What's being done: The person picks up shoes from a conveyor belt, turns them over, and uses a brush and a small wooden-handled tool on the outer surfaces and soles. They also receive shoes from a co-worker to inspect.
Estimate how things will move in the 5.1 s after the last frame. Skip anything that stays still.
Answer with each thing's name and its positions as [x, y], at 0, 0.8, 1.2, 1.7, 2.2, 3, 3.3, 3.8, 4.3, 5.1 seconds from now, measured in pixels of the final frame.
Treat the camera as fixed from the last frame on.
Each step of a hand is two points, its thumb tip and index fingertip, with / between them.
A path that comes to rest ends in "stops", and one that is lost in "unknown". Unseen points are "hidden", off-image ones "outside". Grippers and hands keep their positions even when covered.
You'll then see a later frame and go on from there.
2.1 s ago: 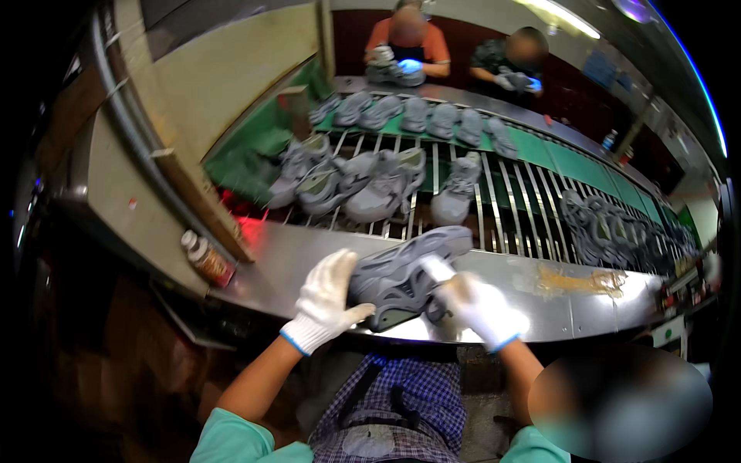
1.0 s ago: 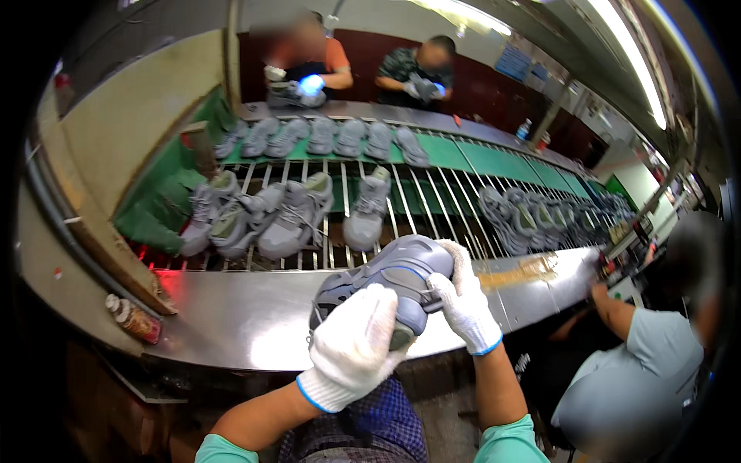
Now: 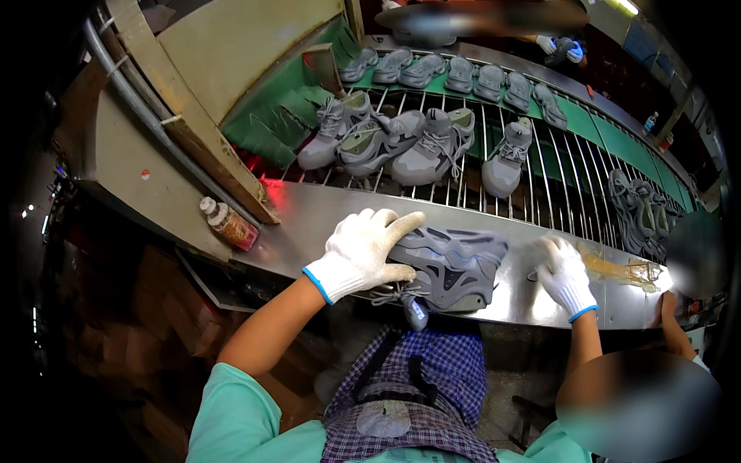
gray sneaker with sole: [438, 269] [417, 265] [421, 261] [420, 263] [414, 264] [397, 264] [403, 265] [420, 256] [429, 295] [610, 193]
small wooden-handled knife: [535, 274] hidden hidden [456, 298] [450, 279] [465, 302] [486, 300] [514, 295] [538, 291] [538, 291]
left hand: [407, 273]/[415, 217] [412, 258]/[422, 227] [412, 254]/[420, 218] [440, 280]/[445, 224] [434, 276]/[447, 224] [446, 289]/[464, 232] [430, 298]/[464, 245] [366, 314]/[347, 279] [396, 293]/[383, 252] [376, 202]/[370, 190]
right hand: [546, 262]/[542, 244] [446, 278]/[462, 277] [445, 293]/[451, 294] [456, 283]/[445, 297] [443, 286]/[448, 297] [458, 276]/[450, 297] [452, 298]/[457, 300] [503, 233]/[511, 224] [449, 323]/[435, 309] [496, 122]/[502, 83]

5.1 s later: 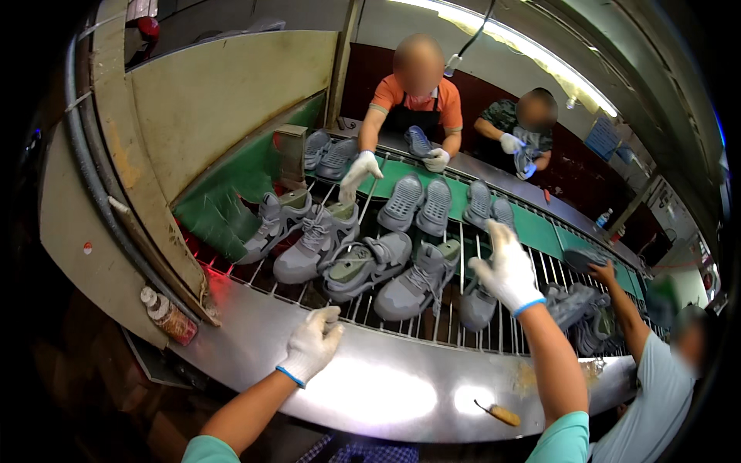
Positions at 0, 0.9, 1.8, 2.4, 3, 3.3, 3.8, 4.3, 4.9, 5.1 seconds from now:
gray laced shoe upper: [367, 265] [367, 265] [367, 265] [367, 265] [364, 278] [388, 294] outside outside [407, 462] outside
gray rubber sole: [401, 203] [403, 191] [313, 351] [244, 339] stops
gray rubber sole: [434, 206] [430, 192] [364, 362] [309, 384] [299, 370] [305, 372] [326, 389] [331, 420] stops
left hand: [340, 328]/[334, 312] [342, 327]/[340, 314] [304, 358]/[303, 321] [315, 389]/[304, 362] [309, 387]/[309, 370] [308, 387]/[307, 371] [315, 364]/[313, 333] outside outside [355, 380]/[355, 348]
right hand: [478, 262]/[493, 222] [427, 228]/[424, 209] [352, 424]/[338, 400] [357, 357]/[379, 311] [388, 233]/[381, 250] [475, 249]/[446, 283] outside [427, 460]/[423, 448] [438, 452]/[406, 452] [438, 456]/[409, 452]

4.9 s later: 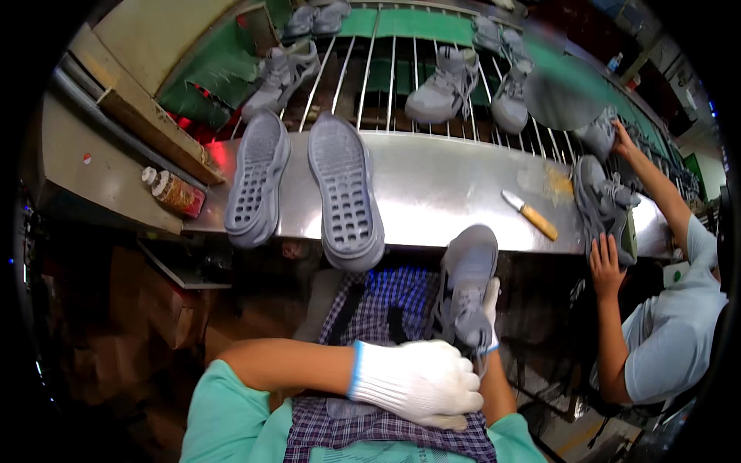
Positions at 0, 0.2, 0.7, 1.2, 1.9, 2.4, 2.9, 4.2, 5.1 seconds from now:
gray laced shoe upper: [465, 295] [469, 303] [477, 296] [440, 307] [428, 307] [442, 309] [469, 307] [454, 305] [459, 308]
gray rubber sole: [345, 191] [345, 191] [405, 220] [399, 266] [408, 280] [419, 288] [441, 281] [427, 284] [431, 286]
left hand: [461, 410]/[463, 387] [383, 162]/[376, 126] [415, 157]/[425, 148] [407, 238]/[423, 211] [400, 243]/[417, 224] [416, 271]/[438, 220] [428, 290]/[442, 248] [415, 289]/[440, 252] [425, 290]/[439, 250]
right hand: [496, 281]/[462, 284] [497, 289]/[465, 288] [511, 282]/[479, 272] [463, 281]/[430, 279] [446, 285]/[422, 281] [464, 285]/[429, 280] [502, 278]/[468, 267] [494, 282]/[459, 258] [491, 282]/[459, 270]

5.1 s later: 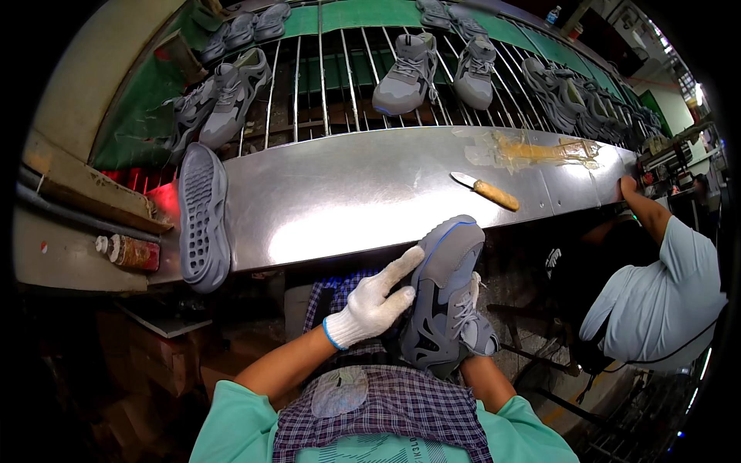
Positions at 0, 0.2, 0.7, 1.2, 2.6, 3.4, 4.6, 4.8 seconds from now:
gray laced shoe upper: [446, 299] [445, 299] [432, 292] [410, 288] [353, 303] [359, 314] [368, 311] [370, 326]
gray rubber sole: [413, 287] [411, 292] [398, 282] [378, 284] [394, 278] [405, 300] [422, 302] [432, 319]
left hand: [408, 293]/[413, 248] [409, 289]/[409, 250] [395, 250]/[391, 218] [381, 215]/[397, 197] [323, 208]/[333, 198] [370, 214]/[366, 214] [319, 185]/[342, 180] [313, 198]/[338, 186]
right hand: [473, 264]/[436, 258] [472, 264]/[436, 258] [463, 258]/[422, 254] [439, 257]/[401, 260] [394, 270]/[391, 231] [399, 287]/[398, 231] [374, 218]/[384, 211] [363, 236]/[385, 230]

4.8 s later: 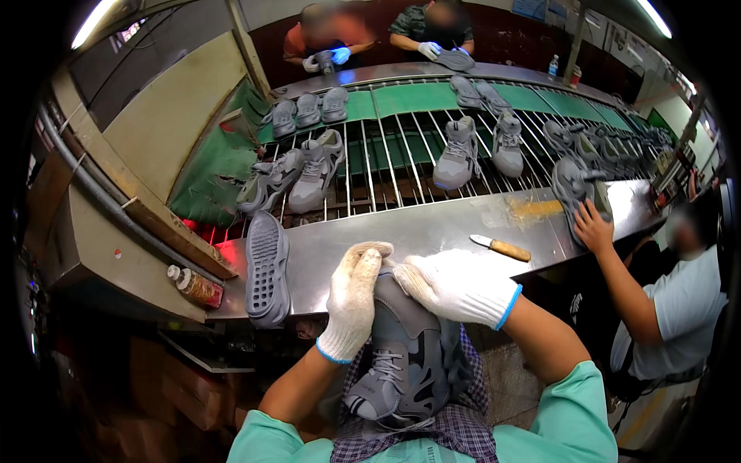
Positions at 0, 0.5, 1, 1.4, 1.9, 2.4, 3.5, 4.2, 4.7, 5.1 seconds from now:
gray laced shoe upper: [405, 351] [398, 343] [417, 350] [454, 371] [433, 333] [393, 349] [415, 317] [417, 326] [405, 322] [394, 264]
gray rubber sole: [454, 345] [437, 341] [443, 338] [477, 356] [466, 327] [452, 349] [432, 356] [426, 356] [426, 329] [386, 233]
left hand: [367, 254]/[384, 247] [342, 254]/[373, 235] [403, 361]/[392, 308] [452, 371]/[437, 320] [444, 357]/[452, 299] [397, 370]/[385, 321] [439, 384]/[419, 337] [432, 384]/[404, 337] [374, 294]/[380, 280] [361, 279]/[337, 275]
right hand: [401, 282]/[419, 280] [388, 326]/[403, 242] [514, 304]/[460, 304] [494, 341]/[478, 344] [475, 292]/[446, 293] [440, 329]/[436, 306] [441, 393]/[441, 334] [443, 385]/[436, 324] [433, 361]/[421, 337] [504, 246]/[502, 231]

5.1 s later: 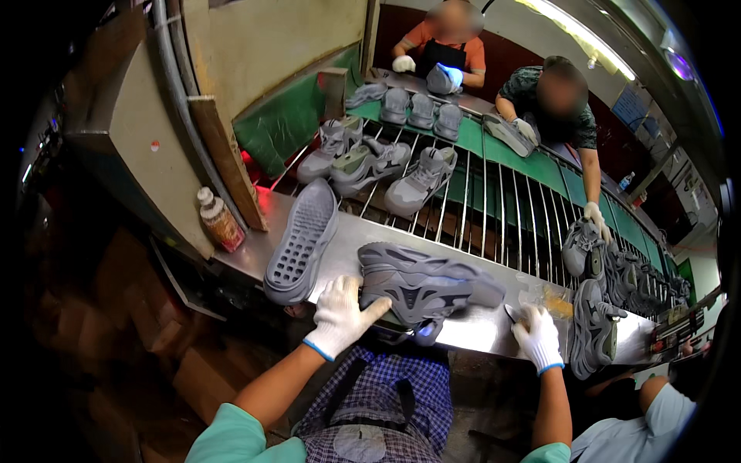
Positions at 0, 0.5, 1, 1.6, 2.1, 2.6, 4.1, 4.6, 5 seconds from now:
small wooden-handled knife: [513, 316] [483, 288] [416, 303] [460, 278] [448, 295] [409, 321] [502, 272] [505, 294] [482, 291]
gray laced shoe upper: [424, 299] [433, 284] [435, 283] [430, 295] [422, 300] [432, 295] [431, 294] [463, 296] [421, 305]
gray rubber sole: [431, 266] [441, 255] [442, 260] [442, 264] [423, 271] [434, 270] [440, 262] [487, 265] [422, 274]
left hand: [387, 298]/[362, 282] [417, 311]/[417, 249] [409, 305]/[419, 248] [404, 312]/[421, 251] [393, 326]/[375, 250] [393, 323]/[382, 259] [410, 287]/[404, 246] [478, 297]/[495, 248] [378, 302]/[374, 250]
right hand: [519, 324]/[523, 310] [489, 297]/[495, 291] [412, 314]/[425, 324] [467, 294]/[471, 289] [446, 308]/[454, 294] [411, 317]/[405, 340] [497, 274]/[488, 278] [494, 295]/[485, 289] [470, 298]/[472, 292]

